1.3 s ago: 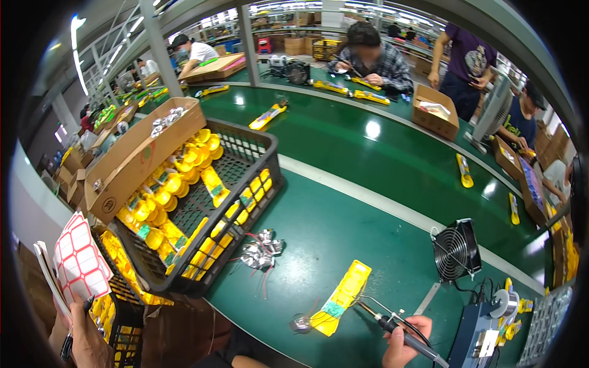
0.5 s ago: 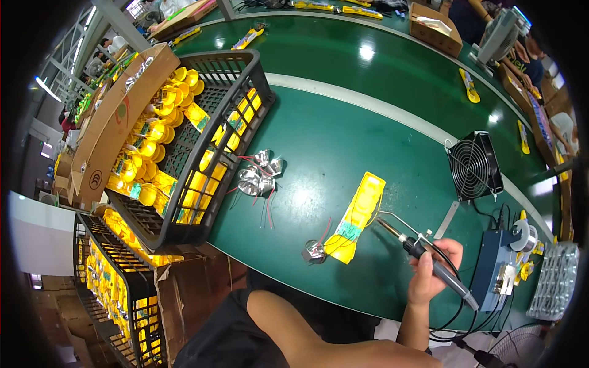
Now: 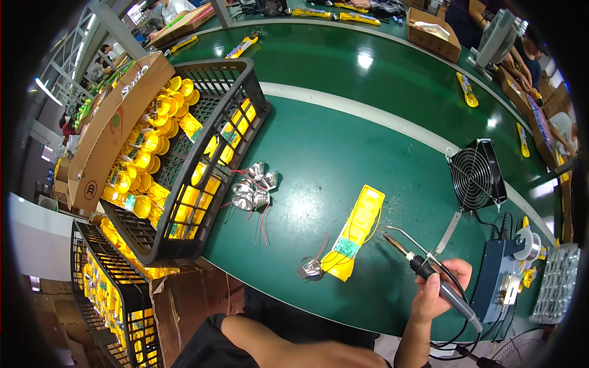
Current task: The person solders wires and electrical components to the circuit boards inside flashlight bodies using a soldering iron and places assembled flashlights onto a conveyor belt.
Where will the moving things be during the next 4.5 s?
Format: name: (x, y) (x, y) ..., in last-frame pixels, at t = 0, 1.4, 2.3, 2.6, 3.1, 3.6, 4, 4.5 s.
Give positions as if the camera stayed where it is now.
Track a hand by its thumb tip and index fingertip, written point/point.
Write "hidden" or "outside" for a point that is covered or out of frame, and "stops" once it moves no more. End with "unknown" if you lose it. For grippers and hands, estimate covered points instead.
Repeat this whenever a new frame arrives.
gray soldering iron: (431, 274) (408, 271) (407, 272) (409, 273) (408, 272) (411, 273) (416, 273) (417, 272)
silver reflector with wires: (309, 269) (320, 275) (324, 274) (324, 274) (325, 274) (323, 273) (315, 273) (311, 275)
left hand: outside (334, 266)/(331, 261) (337, 264)/(332, 263) (337, 264)/(333, 263) (338, 263)/(331, 265) (337, 264)/(332, 263) (331, 265)/(329, 258) (330, 266)/(329, 260)
right hand: (433, 274)/(448, 261) (411, 265)/(424, 258) (410, 267)/(424, 259) (411, 268)/(425, 259) (410, 267)/(423, 259) (416, 265)/(429, 260) (422, 270)/(435, 259) (425, 268)/(438, 260)

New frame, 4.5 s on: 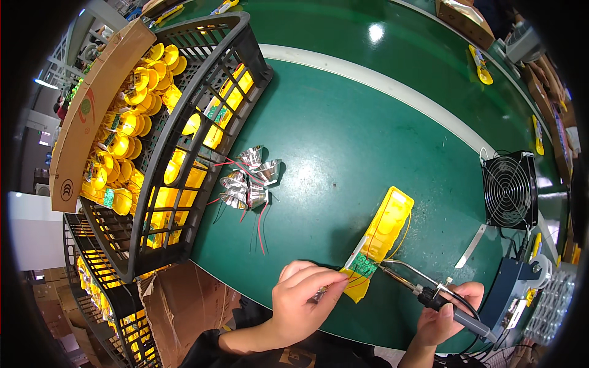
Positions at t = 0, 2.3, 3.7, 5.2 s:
gray soldering iron: (438, 302) (427, 306) (479, 315) hidden
yellow flashlight body: (379, 241) (379, 238) (369, 250) (63, 269)
silver reflector with wires: (318, 295) (336, 295) (328, 281) hidden
left hand: (340, 283)/(339, 279) (350, 283)/(344, 286) (355, 286)/(336, 265) (69, 285)/(61, 283)
right hand: (449, 304)/(461, 288) (433, 307)/(449, 292) (488, 321)/(499, 303) (343, 334)/(365, 320)

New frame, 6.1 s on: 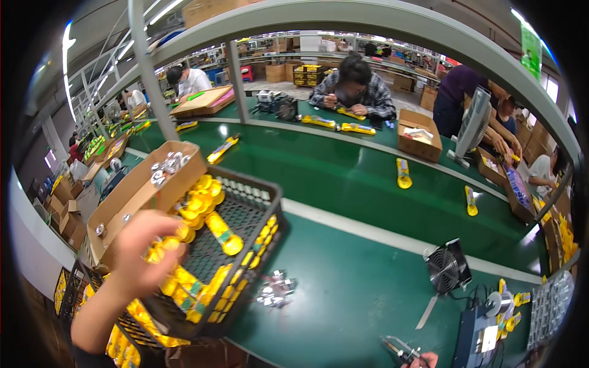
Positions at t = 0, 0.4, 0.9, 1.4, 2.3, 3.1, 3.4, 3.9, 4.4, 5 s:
gray soldering iron: (407, 356) (419, 353) (432, 349) (432, 367) (424, 361) (420, 356) (422, 357) (426, 356) (394, 362) (380, 331)
yellow flashlight body with battery: (403, 173) (403, 173) (385, 241) (333, 333) (331, 327) stops
silver reflector with wires: hidden hidden hidden hidden hidden hidden (267, 299) (274, 318) (287, 355) (300, 353)
left hand: (165, 245)/(168, 232) (397, 180)/(387, 177) (361, 252)/(354, 254) (304, 346)/(305, 339) (323, 353)/(322, 350) (315, 363)/(315, 357) (262, 315)/(264, 309) (268, 312)/(270, 312) (304, 349)/(303, 347) (315, 348)/(310, 348)
right hand: (415, 358)/(420, 356) (447, 359)/(452, 362) (444, 359)/(442, 361) (438, 367)/(439, 363) (430, 361)/(433, 358) (430, 356)/(431, 353) (431, 357)/(431, 354) (432, 352)/(436, 348) (396, 360)/(413, 351) (374, 330)/(384, 321)

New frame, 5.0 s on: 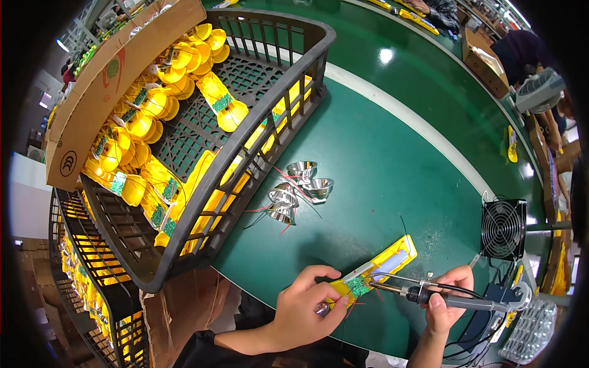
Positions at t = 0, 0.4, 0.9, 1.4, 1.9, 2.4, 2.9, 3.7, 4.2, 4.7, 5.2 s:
gray soldering iron: (436, 297) (436, 294) (455, 270) (452, 275) (449, 280) (460, 282) (463, 278) (436, 285) (431, 284) stops
yellow flashlight body with battery: (373, 272) (375, 272) (373, 275) (364, 274) (355, 272) (376, 265) (368, 275) (373, 271) stops
silver reflector with wires: (322, 308) (319, 305) (324, 299) hidden hidden hidden (303, 304) (318, 300) stops
left hand: (342, 299)/(336, 299) (339, 298)/(335, 298) (344, 295)/(335, 296) (335, 291)/(330, 289) (301, 285)/(300, 285) (313, 286)/(308, 283) (323, 297)/(317, 299) (340, 291)/(334, 289) unknown
right hand: (433, 296)/(442, 280) (433, 290)/(443, 274) (442, 266)/(454, 248) unknown

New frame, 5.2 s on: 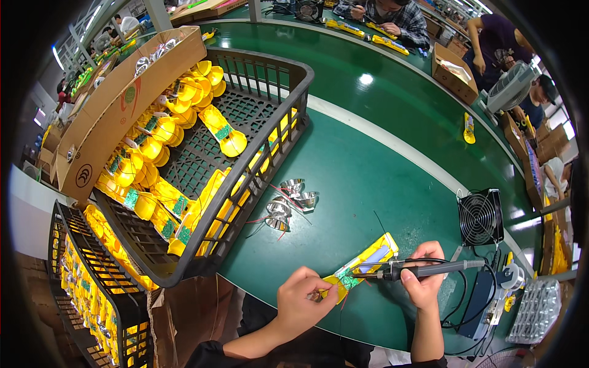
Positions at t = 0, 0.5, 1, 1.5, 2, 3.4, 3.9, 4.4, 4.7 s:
gray soldering iron: (412, 270) (423, 273) (442, 282) (436, 275) (416, 270) (411, 273) (410, 272) (415, 274) (451, 281)
right hand: (404, 270)/(420, 255) (416, 272)/(432, 256) (444, 280)/(458, 263) (433, 273)/(448, 254) (405, 270)/(420, 253) (400, 274)/(414, 257) (400, 274)/(413, 257) (405, 276)/(419, 257) (451, 283)/(467, 263)

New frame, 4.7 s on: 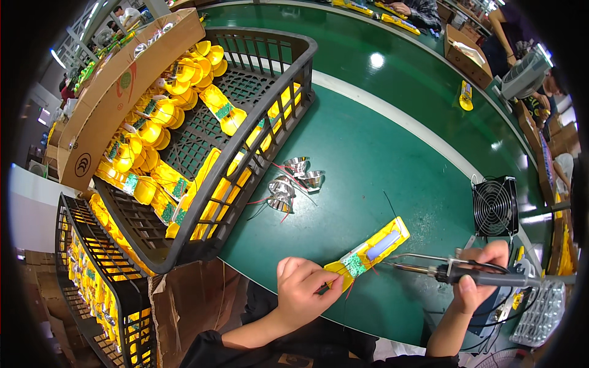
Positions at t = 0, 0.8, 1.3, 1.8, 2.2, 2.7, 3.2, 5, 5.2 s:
gray soldering iron: (465, 275) (471, 302) (471, 301) (458, 294) (461, 296) (464, 299) stops
yellow flashlight body with battery: (368, 253) (363, 254) (367, 247) (422, 82) (426, 65) (419, 62) stops
silver reflector with wires: (321, 289) (314, 284) (369, 198) (406, 123) (406, 79) (404, 72) stops
yellow flashlight body with battery: (466, 96) (466, 96) (466, 96) (466, 96) (466, 96) (466, 90) (446, 201) (386, 252) (386, 252)
silver reflector with wires: hidden hidden hidden hidden hidden hidden hidden (317, 235) (315, 263)
left hand: (335, 277)/(333, 278) (334, 278)/(331, 275) (363, 279)/(350, 253) (435, 101)/(418, 87) (438, 74)/(426, 66) (464, 103)/(453, 92) (424, 229)/(413, 207) (334, 237)/(311, 236) (327, 273)/(306, 255)
right hand: (464, 277)/(482, 256) (473, 302)/(485, 290) (471, 297)/(482, 287) (451, 300)/(463, 293) (457, 296)/(469, 289) (460, 291)/(473, 288) (459, 293)/(468, 288) (458, 292)/(472, 285) (460, 292)/(473, 285)

